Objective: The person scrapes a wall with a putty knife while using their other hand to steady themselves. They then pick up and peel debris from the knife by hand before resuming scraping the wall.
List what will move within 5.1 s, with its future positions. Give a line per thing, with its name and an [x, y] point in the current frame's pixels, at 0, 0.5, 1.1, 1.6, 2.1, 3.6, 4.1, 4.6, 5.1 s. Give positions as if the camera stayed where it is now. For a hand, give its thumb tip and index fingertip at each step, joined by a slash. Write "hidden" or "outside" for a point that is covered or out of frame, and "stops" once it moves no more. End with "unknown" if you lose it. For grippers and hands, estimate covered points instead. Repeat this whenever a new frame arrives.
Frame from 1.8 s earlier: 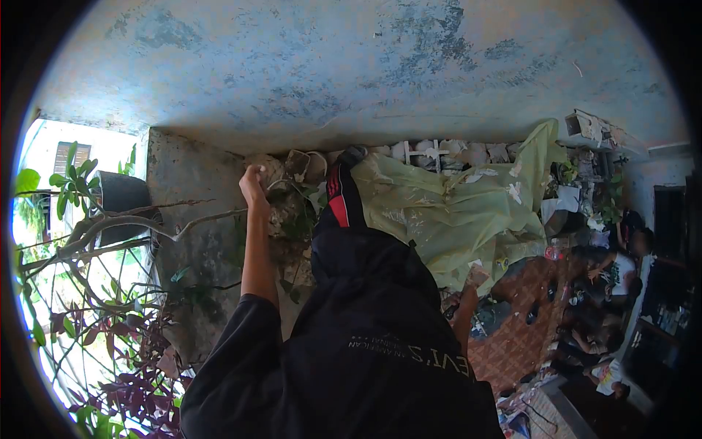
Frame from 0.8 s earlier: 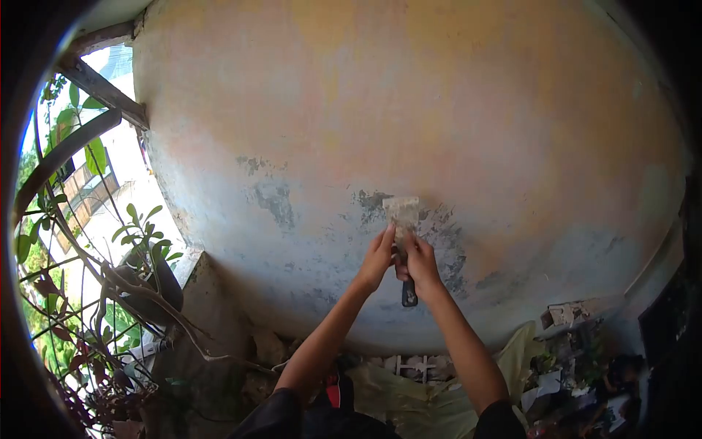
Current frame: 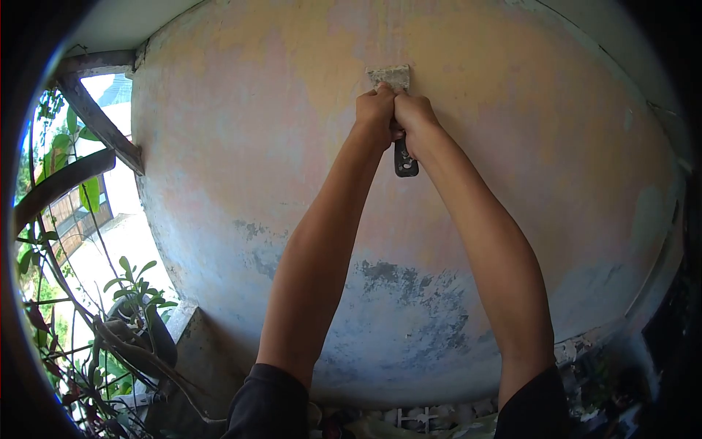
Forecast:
putty knife with black handle: [399, 114] [397, 104] [396, 91] [392, 74] [386, 45] [438, 430] outside outside [453, 275]
left hand: [391, 81]/[398, 97] [389, 69]/[392, 80] [392, 64]/[392, 70] [388, 49]/[389, 54] [381, 22]/[383, 24] [397, 418]/[392, 410] [367, 429]/[363, 418] [394, 420]/[393, 415] [451, 270]/[458, 275]
right hand: [394, 89]/[385, 104] [391, 82]/[390, 84] [386, 70]/[385, 68] [381, 51]/[379, 52] [372, 21]/[369, 24] [437, 437]/[440, 437] outside outside [458, 263]/[447, 264]

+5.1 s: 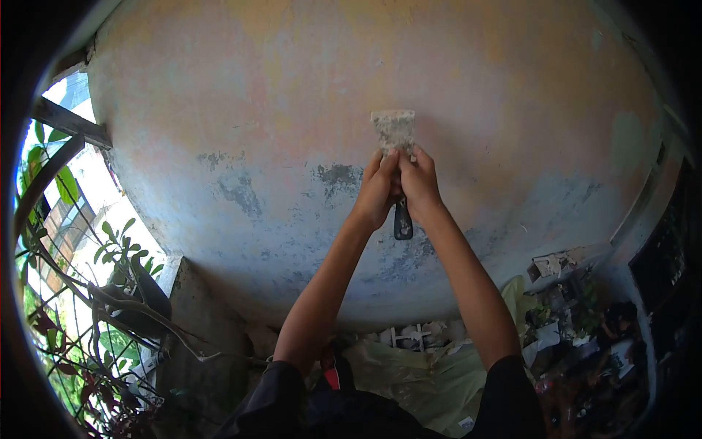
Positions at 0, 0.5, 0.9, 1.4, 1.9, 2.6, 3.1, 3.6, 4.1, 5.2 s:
putty knife with black handle: [398, 161] [382, 93] [383, 91] [384, 91] [385, 80] [389, 39] [392, 63] [394, 93] [396, 76] [407, 227]
left hand: [395, 156]/[405, 162] [374, 80]/[389, 98] [370, 65]/[383, 86] [373, 59]/[385, 79] [378, 49]/[386, 68] [385, 10]/[385, 20] [380, 29]/[387, 49] [382, 60]/[393, 82] [384, 44]/[392, 61] [407, 208]/[406, 230]
right hand: [400, 149]/[391, 151] [381, 71]/[372, 85] [381, 61]/[375, 73] [385, 55]/[374, 68] [386, 46]/[376, 60] [382, 9]/[381, 13] [389, 27]/[382, 37] [393, 58]/[383, 71] [392, 40]/[387, 55] [411, 209]/[400, 217]

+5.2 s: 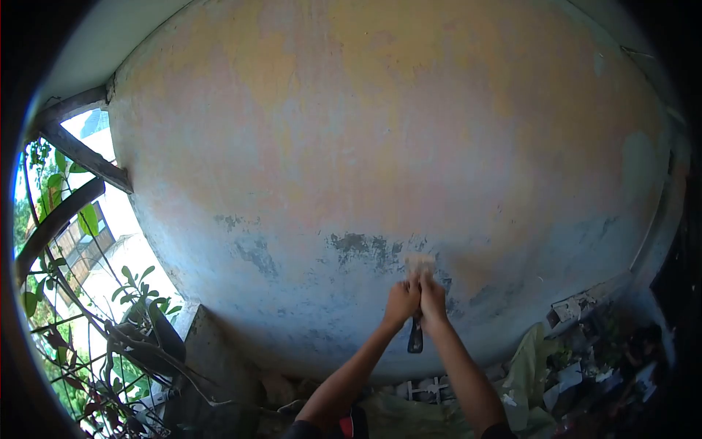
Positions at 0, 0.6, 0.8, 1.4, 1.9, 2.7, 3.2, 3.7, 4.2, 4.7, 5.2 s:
putty knife with black handle: [418, 294] [407, 175] [390, 160] [393, 151] [394, 123] [388, 82] [380, 59] outside outside outside outside
left hand: [418, 276]/[418, 296] [396, 140]/[407, 165] [379, 126]/[390, 147] [378, 114]/[390, 135] [377, 92]/[388, 105] [375, 52]/[383, 61] [377, 37]/[378, 44] [425, 394]/[428, 391] [471, 427]/[473, 422] outside/[463, 435] [461, 435]/[456, 432]
right hand: [422, 276]/[412, 284] [406, 138]/[396, 151] [389, 122]/[380, 135] [386, 121]/[379, 131] [382, 95]/[380, 100] [375, 51]/[372, 54] [367, 38]/[362, 42] outside outside outside outside

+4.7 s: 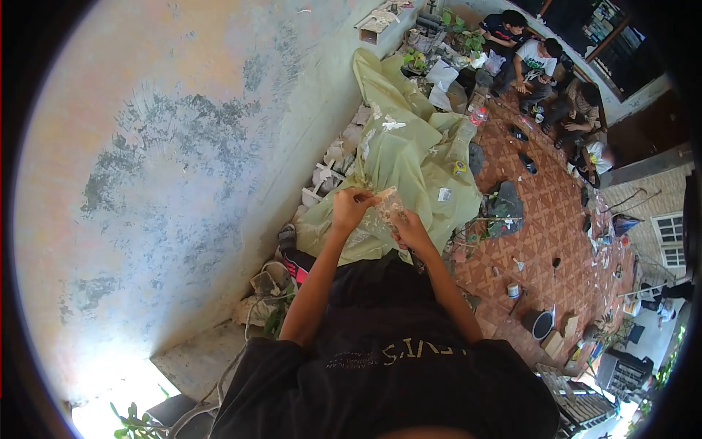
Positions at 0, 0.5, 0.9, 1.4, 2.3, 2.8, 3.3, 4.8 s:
putty knife with black handle: [395, 215] [386, 216] [377, 219] [377, 218] [374, 221] [367, 225] [364, 226] [370, 225]
left hand: [377, 199]/[369, 195] [366, 198]/[359, 198] [352, 195]/[349, 196] [335, 185]/[340, 193] [356, 199]/[351, 200] [344, 206]/[343, 204] [346, 208]/[342, 206] [351, 214]/[343, 212]
right hand: [394, 214]/[391, 217] [384, 215]/[384, 221] [376, 217]/[378, 225] [378, 216]/[379, 222] [372, 220]/[372, 226] stops

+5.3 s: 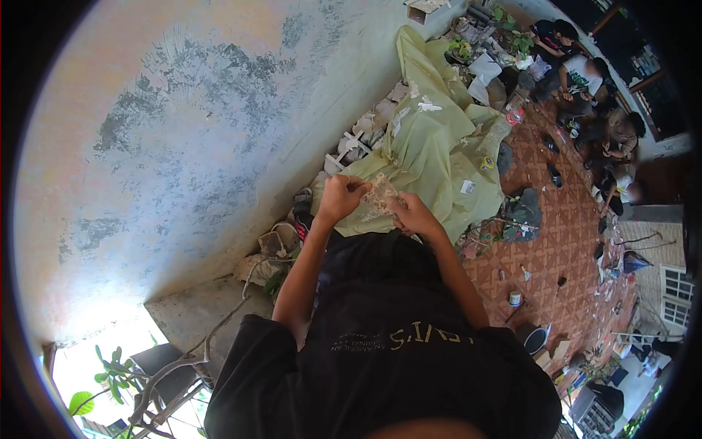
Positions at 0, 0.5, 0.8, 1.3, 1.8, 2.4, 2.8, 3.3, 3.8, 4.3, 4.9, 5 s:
putty knife with black handle: [389, 203] [384, 200] [383, 199] [381, 203] [401, 196] [404, 196] [403, 192] [404, 193] [417, 198] [406, 116] outside hidden
left hand: [368, 187]/[363, 183] [351, 181]/[349, 179] [360, 190]/[353, 189] [354, 194]/[352, 196] [350, 186]/[343, 187] [347, 180]/[343, 182] [333, 170]/[325, 169] [313, 175]/[315, 182] [300, 164]/[297, 163] [47, 166]/[44, 166] unknown
right hand: [388, 199]/[391, 206] [384, 197]/[386, 203] [383, 197]/[384, 202] [380, 200]/[383, 206] [400, 193]/[401, 201] [404, 192]/[403, 196] [401, 187]/[400, 193] [405, 187]/[401, 192] [416, 187]/[414, 192] [413, 104]/[403, 120] unknown

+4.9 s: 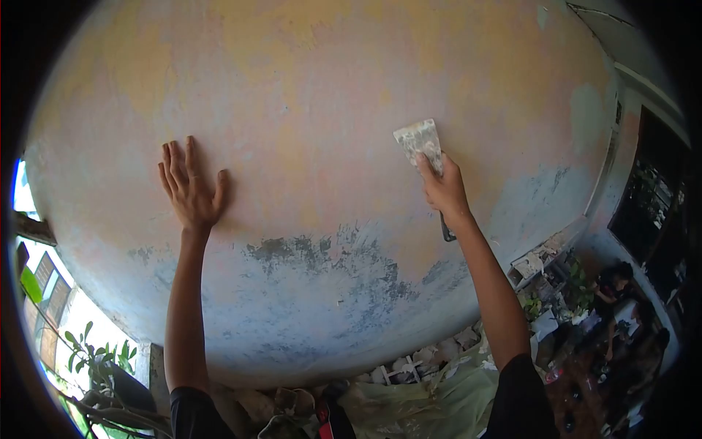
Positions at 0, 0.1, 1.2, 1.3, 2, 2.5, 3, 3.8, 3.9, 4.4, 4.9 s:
putty knife with black handle: [428, 165] [420, 149] [413, 135] [412, 156] [408, 154] [414, 152] [416, 134] [414, 142] [415, 130] [408, 126] [407, 105]
right hand: [422, 158]/[425, 166] [412, 141]/[416, 148] [403, 124]/[412, 146] [403, 131]/[412, 153] [399, 135]/[407, 157] [406, 133]/[417, 154] [407, 123]/[416, 144] [404, 122]/[412, 141] [404, 120]/[413, 139] [398, 103]/[410, 125] [398, 88]/[410, 111]

